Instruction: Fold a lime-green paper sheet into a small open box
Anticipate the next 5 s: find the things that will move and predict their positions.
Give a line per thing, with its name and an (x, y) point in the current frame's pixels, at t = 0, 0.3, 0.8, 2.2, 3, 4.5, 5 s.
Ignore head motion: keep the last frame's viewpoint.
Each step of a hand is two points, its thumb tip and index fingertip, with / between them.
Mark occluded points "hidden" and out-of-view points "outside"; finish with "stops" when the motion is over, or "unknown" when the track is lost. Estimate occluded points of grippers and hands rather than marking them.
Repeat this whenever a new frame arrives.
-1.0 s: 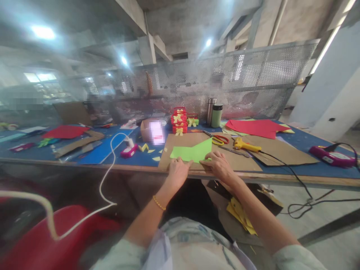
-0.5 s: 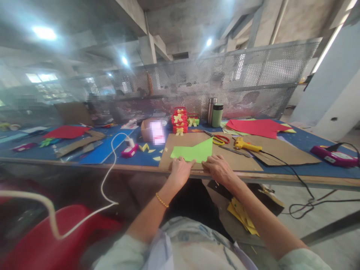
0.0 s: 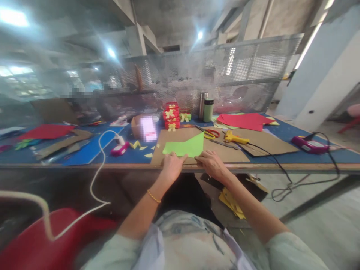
left hand: (177, 161)/(186, 156) (178, 160)/(187, 155) (177, 160)/(187, 155) (178, 159)/(183, 155) (174, 162)/(178, 157) stops
right hand: (200, 162)/(197, 164) (203, 161)/(199, 165) (207, 161)/(199, 164) (194, 157)/(191, 161) (197, 158)/(190, 160) (199, 158)/(192, 161) (221, 151)/(213, 150)

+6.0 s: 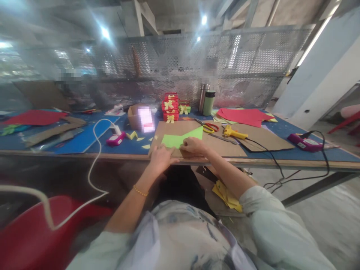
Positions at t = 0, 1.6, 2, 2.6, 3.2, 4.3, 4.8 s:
slim metal knife: (224, 139) (224, 139) (224, 139) (224, 139) (224, 139) (221, 139) (211, 138)
left hand: (178, 160)/(175, 148) (167, 149)/(166, 149) (165, 145)/(165, 146) (178, 147)/(176, 147) (178, 149)/(176, 148) (186, 142)/(185, 134) (179, 141)/(182, 137)
right hand: (181, 147)/(185, 149) (181, 149)/(185, 149) (180, 149)/(186, 151) (184, 150)/(188, 153) (203, 153)/(210, 156) (224, 141)/(225, 142) (216, 142)/(214, 143)

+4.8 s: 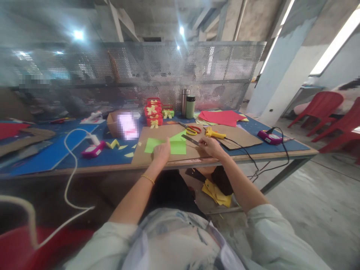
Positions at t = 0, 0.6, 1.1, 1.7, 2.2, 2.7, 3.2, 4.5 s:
slim metal knife: (193, 142) (193, 153) (194, 155) (193, 157) (191, 157) (187, 156) (187, 156) (183, 157)
left hand: (164, 146)/(167, 142) (167, 146)/(169, 142) (179, 150)/(173, 145) (179, 150)/(172, 145) (173, 148)/(172, 146) (170, 148)/(171, 146) (169, 149)/(172, 146) (166, 150)/(174, 147)
right hand: (200, 145)/(198, 146) (197, 154)/(191, 152) (197, 156)/(192, 156) (199, 159)/(193, 158) (194, 158)/(191, 158) (191, 158)/(187, 159) (193, 159)/(188, 160) (187, 159)/(182, 159)

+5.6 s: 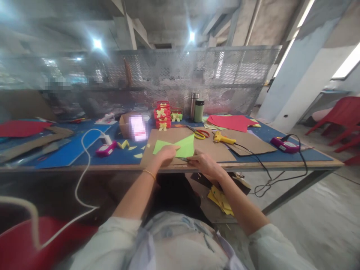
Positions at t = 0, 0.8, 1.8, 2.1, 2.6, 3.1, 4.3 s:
slim metal knife: (187, 160) (186, 160) (189, 160) (189, 160) (186, 160) (183, 160) (178, 160)
left hand: (174, 152)/(181, 150) (158, 153)/(159, 155) (165, 155)/(168, 154) (165, 155)/(168, 154) (165, 155)/(168, 154) (160, 155)/(168, 154) (158, 155)/(167, 154)
right hand: (190, 163)/(185, 162) (191, 161)/(187, 163) (192, 161)/(187, 161) (193, 162)/(188, 162) (190, 162)/(187, 163) (186, 162)/(184, 163) (181, 161)/(178, 162)

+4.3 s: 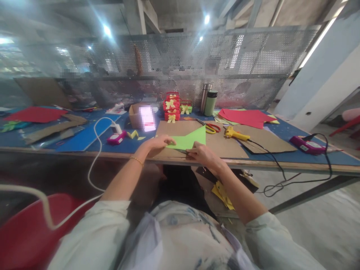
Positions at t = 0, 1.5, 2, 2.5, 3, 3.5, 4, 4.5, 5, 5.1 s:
lime-green paper sheet: (188, 140) (188, 140) (188, 141) (189, 140) (188, 139) (188, 141) (186, 143) (185, 137) (192, 128) (193, 127)
narrow lime-green paper strip: hidden hidden hidden hidden hidden hidden hidden (168, 139) (143, 143) (142, 143)
slim metal knife: (185, 151) (176, 151) (175, 152) (177, 157) (219, 139) (224, 141) (230, 144) stops
left hand: (165, 146)/(174, 146) (163, 146)/(175, 146) (164, 145)/(175, 146) (166, 146)/(175, 146) (173, 149)/(171, 145) (173, 149)/(173, 139) (170, 142)/(173, 143) (161, 133)/(162, 140) (132, 142)/(131, 143) (130, 142)/(128, 144)
right hand: (188, 153)/(185, 154) (182, 152)/(178, 153) (182, 152)/(176, 152) (184, 157)/(177, 156) (221, 142)/(218, 142) (201, 135)/(193, 131) (199, 135)/(194, 130) (203, 128)/(199, 126) (207, 123)/(207, 126) (208, 122)/(207, 126)

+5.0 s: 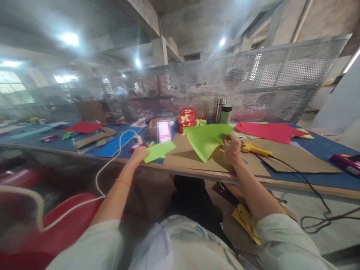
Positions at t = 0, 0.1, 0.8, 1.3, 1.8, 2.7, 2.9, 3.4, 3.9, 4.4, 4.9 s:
lime-green paper sheet: (206, 140) (207, 139) (202, 133) (197, 147) (197, 158) (200, 150) (200, 149) (199, 152) stops
left hand: (150, 151)/(149, 152) (149, 151)/(147, 152) (185, 140)/(178, 127) (186, 141)/(188, 139) (174, 164)/(185, 160) (184, 148)/(181, 153) (184, 145)/(182, 150) (184, 148)/(184, 140) (186, 152)/(187, 151) (182, 151)/(185, 150) (181, 151)/(186, 151)
right hand: (222, 135)/(222, 139) (223, 135)/(222, 138) (217, 137)/(215, 137) (208, 147)/(203, 142) (218, 167)/(205, 160) (217, 153)/(219, 159) (218, 151)/(218, 151) (217, 154)/(212, 152) stops

